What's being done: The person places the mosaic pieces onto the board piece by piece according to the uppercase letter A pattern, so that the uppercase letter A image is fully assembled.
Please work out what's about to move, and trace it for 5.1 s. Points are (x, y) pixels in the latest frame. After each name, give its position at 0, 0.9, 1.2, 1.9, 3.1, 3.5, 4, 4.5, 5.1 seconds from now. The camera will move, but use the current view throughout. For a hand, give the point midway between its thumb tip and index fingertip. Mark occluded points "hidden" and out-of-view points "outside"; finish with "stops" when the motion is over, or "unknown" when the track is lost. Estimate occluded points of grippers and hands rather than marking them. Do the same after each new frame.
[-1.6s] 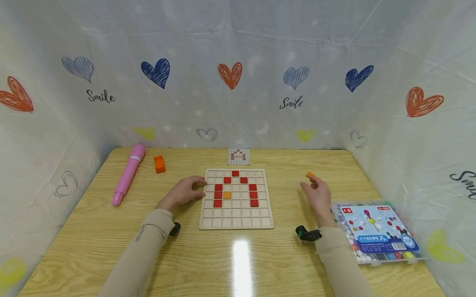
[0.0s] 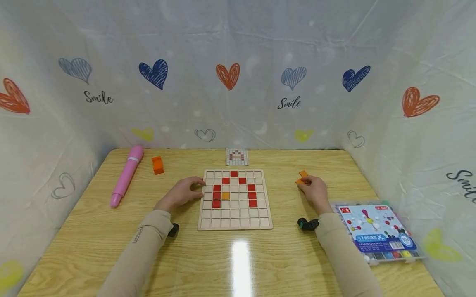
orange square mosaic tile: (300, 182) (292, 186) (292, 186) (292, 187) (251, 189) (241, 193) (235, 196) stops
right hand: (299, 182) (290, 185) (290, 185) (290, 186) (250, 190) (240, 193) (233, 195) stops

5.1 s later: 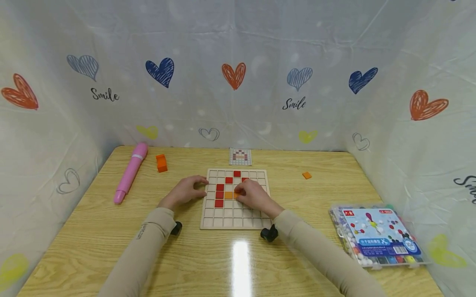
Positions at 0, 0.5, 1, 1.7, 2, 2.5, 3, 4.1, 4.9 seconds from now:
orange square mosaic tile: (306, 175) (306, 175) (306, 175) (306, 175) (307, 175) (305, 176) (305, 176) (300, 178) (262, 188)
right hand: (234, 195) (255, 191) (295, 190) (308, 176) (307, 174) (304, 175) (305, 175) (298, 177) (259, 188)

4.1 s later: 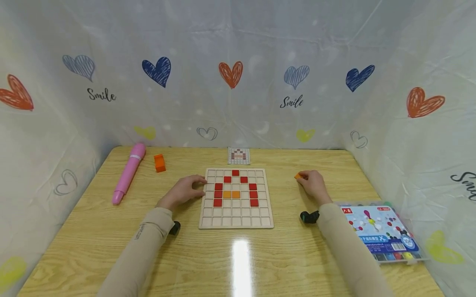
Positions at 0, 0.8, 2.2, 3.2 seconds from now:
orange square mosaic tile: (298, 177) (260, 187) (244, 194) hidden
right hand: (296, 176) (257, 187) (242, 194) unknown

